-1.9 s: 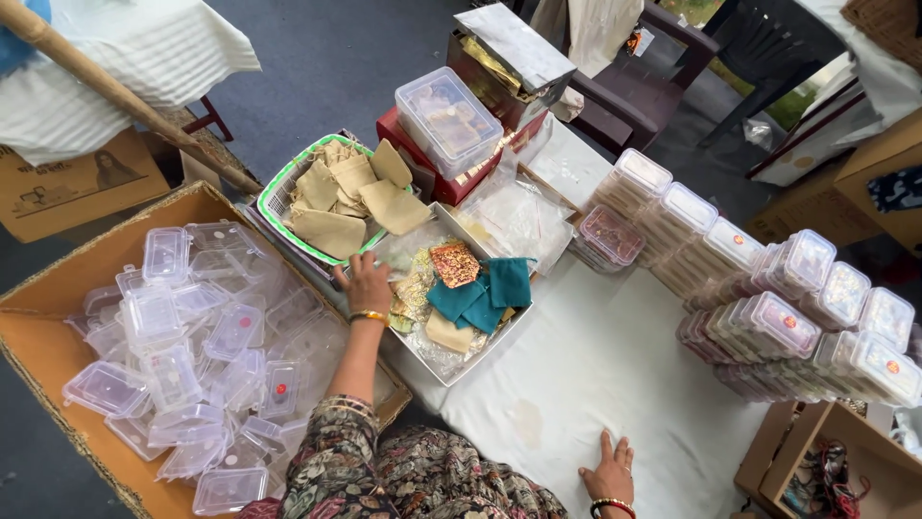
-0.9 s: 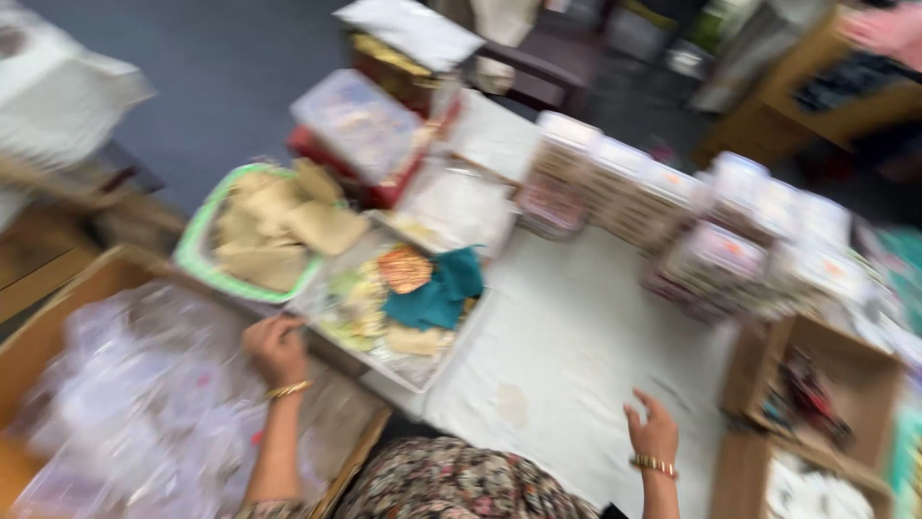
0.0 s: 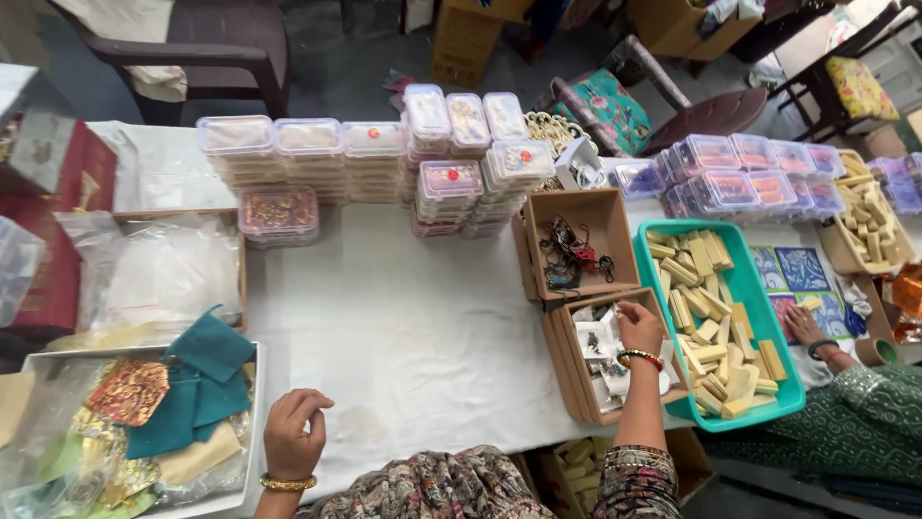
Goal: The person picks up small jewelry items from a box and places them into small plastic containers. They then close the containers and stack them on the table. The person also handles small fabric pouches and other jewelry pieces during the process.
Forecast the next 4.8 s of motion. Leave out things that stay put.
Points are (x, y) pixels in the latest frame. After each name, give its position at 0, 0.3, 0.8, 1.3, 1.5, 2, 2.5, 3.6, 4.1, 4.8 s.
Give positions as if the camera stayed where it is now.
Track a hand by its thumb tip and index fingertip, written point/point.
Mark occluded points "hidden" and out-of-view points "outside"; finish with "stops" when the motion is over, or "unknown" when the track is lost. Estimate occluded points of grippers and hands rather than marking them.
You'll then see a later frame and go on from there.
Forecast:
white card with dark earrings: hidden hidden hidden hidden hidden hidden hidden (611, 313) (413, 392) (376, 382)
left hand: (315, 407)/(326, 405) (337, 391)/(349, 389) (364, 371)/(377, 369) (369, 377)/(379, 374) (369, 376)/(380, 373) (384, 373)/(396, 371) (381, 380)/(391, 379) (337, 415)/(349, 412) (391, 390)/(397, 391) (360, 384)/(368, 384)
right hand: (619, 312)/(620, 304) (595, 365)/(607, 320) (611, 331)/(607, 299) (555, 279)/(558, 275) (587, 252)/(593, 250) (553, 273)/(555, 269) (607, 281)/(608, 274) (617, 314)/(625, 311) (415, 375)/(414, 363) (396, 378)/(394, 375)

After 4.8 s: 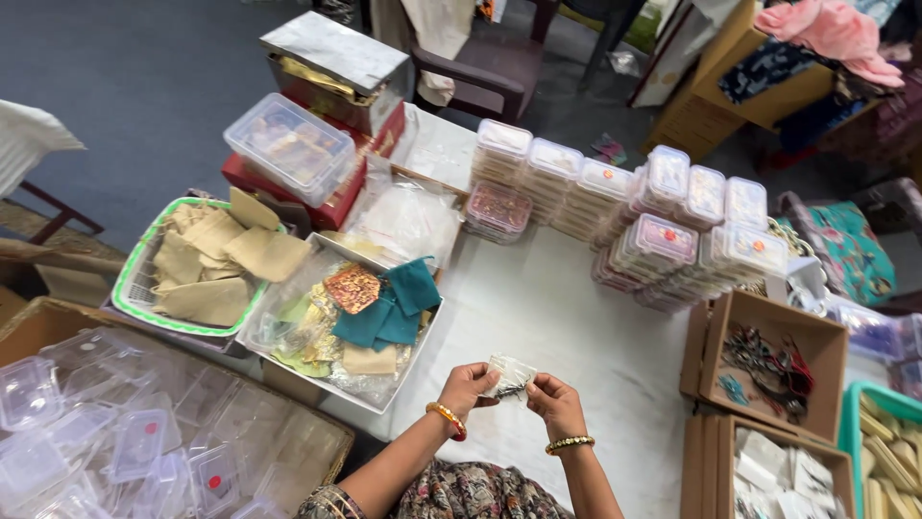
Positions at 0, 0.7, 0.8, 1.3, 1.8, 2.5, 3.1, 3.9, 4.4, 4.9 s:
orange and gold patterned pouch: (351, 288) (351, 288) (351, 288) (354, 289) (435, 306) (498, 360) (497, 364) (500, 362) (490, 357) (471, 368)
white card with dark earrings: (510, 378) (527, 364) (539, 367) (537, 386) (546, 390) (556, 414) (537, 398) (534, 402) (524, 401) (513, 404)
left hand: (498, 372)/(503, 376) (468, 348)/(467, 338) (437, 334)/(437, 327) (365, 320)/(355, 285) (419, 303)/(424, 292) (515, 390)/(517, 378) (507, 377)/(504, 379) (511, 379)/(507, 380) (514, 380)/(511, 378) (506, 377)/(509, 370)
right hand: (528, 384)/(526, 381) (538, 371)/(541, 365) (549, 373)/(556, 368) (547, 392)/(553, 389) (557, 398)/(564, 391) (564, 426)/(573, 424) (540, 411)/(551, 411) (535, 415)/(545, 415) (525, 408)/(534, 403) (517, 410)/(522, 401)

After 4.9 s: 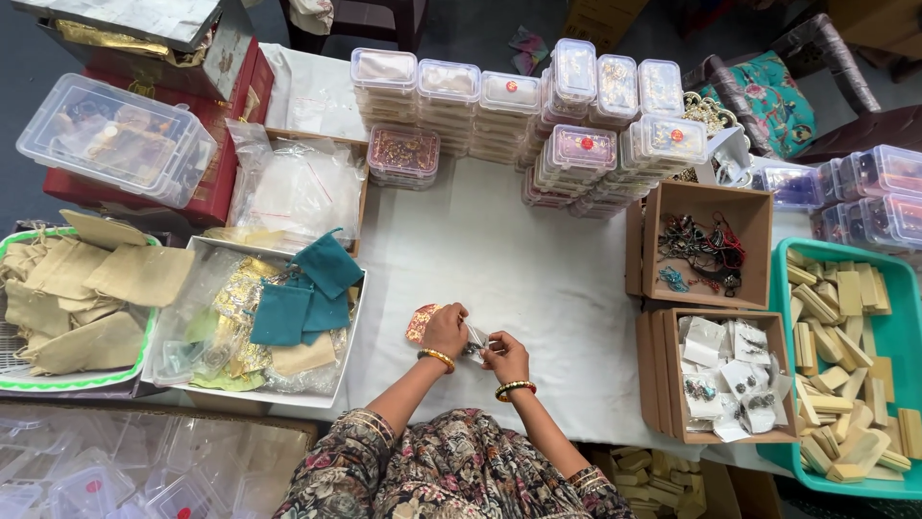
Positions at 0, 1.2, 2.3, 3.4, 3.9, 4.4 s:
orange and gold patterned pouch: (425, 323) (437, 308) (460, 330) (486, 292) (484, 304) (491, 326)
white card with dark earrings: (477, 345) (481, 321) (482, 332) (500, 325) (510, 320) hidden
left hand: (462, 322)/(463, 314) (468, 325)/(469, 306) (468, 310)/(468, 312) (482, 325)/(474, 321) (498, 332)/(489, 333) (506, 311)/(502, 316)
right hand: (482, 349)/(485, 339) (488, 330)/(491, 321) (491, 333)/(491, 327) (503, 331)/(509, 331) (510, 325)/(514, 323) (497, 329)/(498, 326)

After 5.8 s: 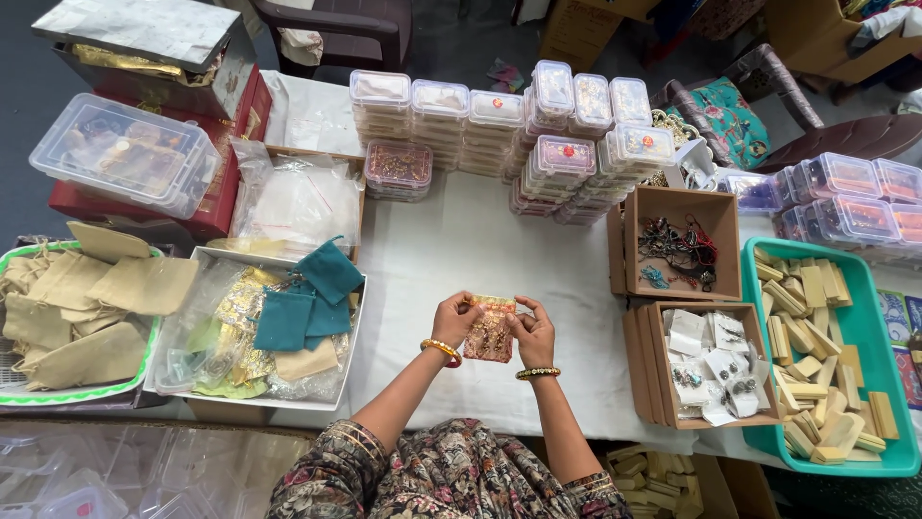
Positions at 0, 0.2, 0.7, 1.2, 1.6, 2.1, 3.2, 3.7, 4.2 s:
orange and gold patterned pouch: (490, 329) (488, 330) (474, 336) (471, 338) (490, 319) (496, 321) (499, 344) (534, 357) (493, 333)
small clear plastic container: hidden hidden hidden hidden hidden hidden (363, 281) (484, 329) (486, 326)
left hand: (484, 304)/(480, 308) (472, 308)/(466, 298) (466, 329)/(471, 316) (461, 321)/(462, 322) (402, 333)/(405, 320) (193, 452)/(161, 448) (360, 292)/(371, 262) (513, 326)/(493, 286) (462, 348)/(475, 308)
right hand: (507, 314)/(516, 297) (505, 313)/(515, 310) (480, 338)/(482, 315) (475, 340)/(475, 329) (496, 317)/(496, 317) (500, 319)/(500, 320) (508, 343)/(507, 338) (543, 357)/(546, 352) (508, 340)/(504, 329)

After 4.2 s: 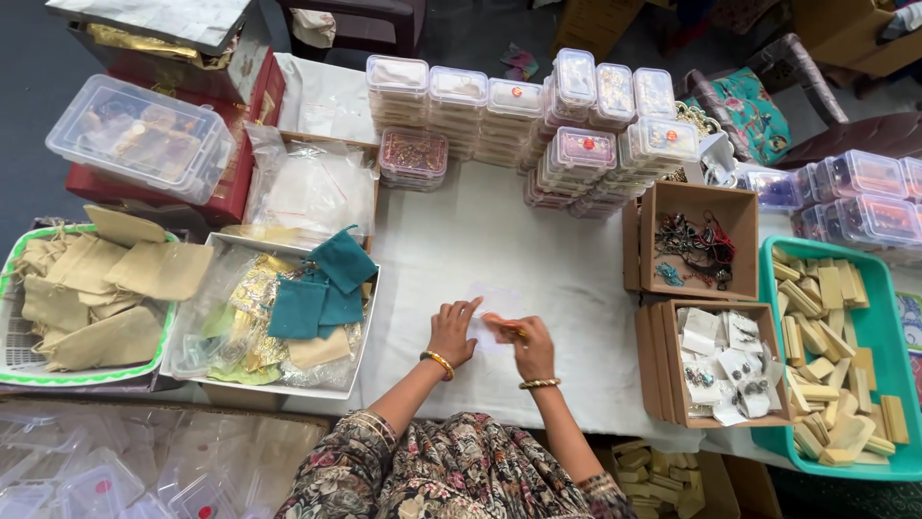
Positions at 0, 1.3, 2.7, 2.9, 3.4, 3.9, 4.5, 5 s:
orange and gold patterned pouch: (500, 327) (477, 342) (476, 344) (489, 323) (514, 291) stops
small clear plastic container: (493, 320) (478, 337) (476, 344) (489, 323) (514, 291) stops
left hand: (469, 342)/(482, 302) (457, 341)/(465, 328) (455, 352)/(470, 324) (454, 361)/(469, 319) (387, 292)/(389, 282) (297, 280)/(290, 267) (256, 294)/(228, 300) (248, 314)/(197, 320)
right hand: (516, 334)/(512, 324) (494, 345)/(495, 328) (479, 364)/(483, 338) (495, 339)/(504, 313) (489, 355)/(493, 327) (486, 361)/(488, 327) (501, 366)/(492, 343) (523, 375)/(516, 358)

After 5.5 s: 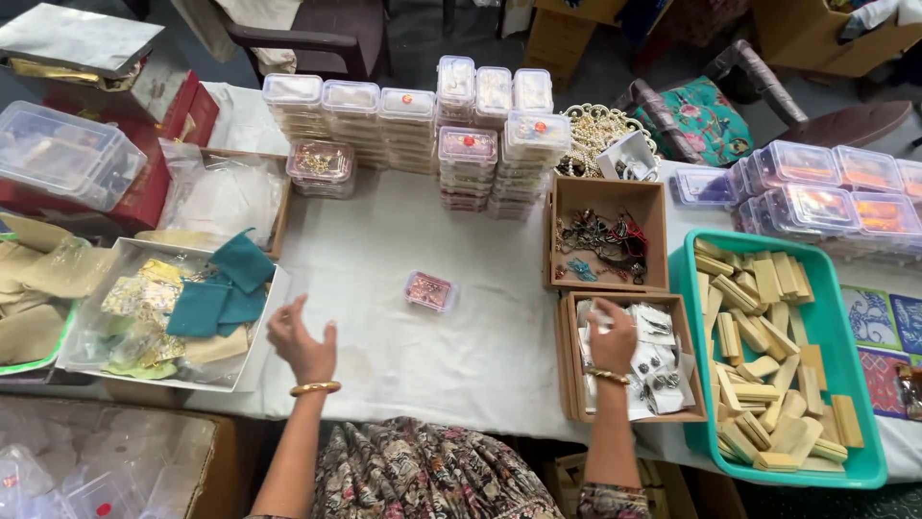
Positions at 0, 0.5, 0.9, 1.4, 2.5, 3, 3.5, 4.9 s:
white card with silver cluster earrings: hidden (627, 326) (490, 354) (445, 331) (418, 308) (451, 323) (485, 326) (446, 320)
gold and cream patterned pouch: (140, 297) (140, 297) (140, 297) (140, 297) (140, 297) (140, 297) (140, 297) (301, 250)
left hand: (332, 328)/(304, 298) (427, 357)/(424, 343) (484, 345)/(487, 327) (430, 329)/(426, 316) (181, 303)/(138, 301) (206, 296)/(159, 291) (194, 315)/(155, 310) (341, 292)/(330, 261)
right hand: (587, 313)/(598, 302) (613, 327)/(616, 324) (508, 354)/(511, 356) (460, 328)/(458, 310) (430, 304)/(431, 290) (464, 320)/(466, 306) (496, 324)/(499, 310) (457, 316)/(459, 304)

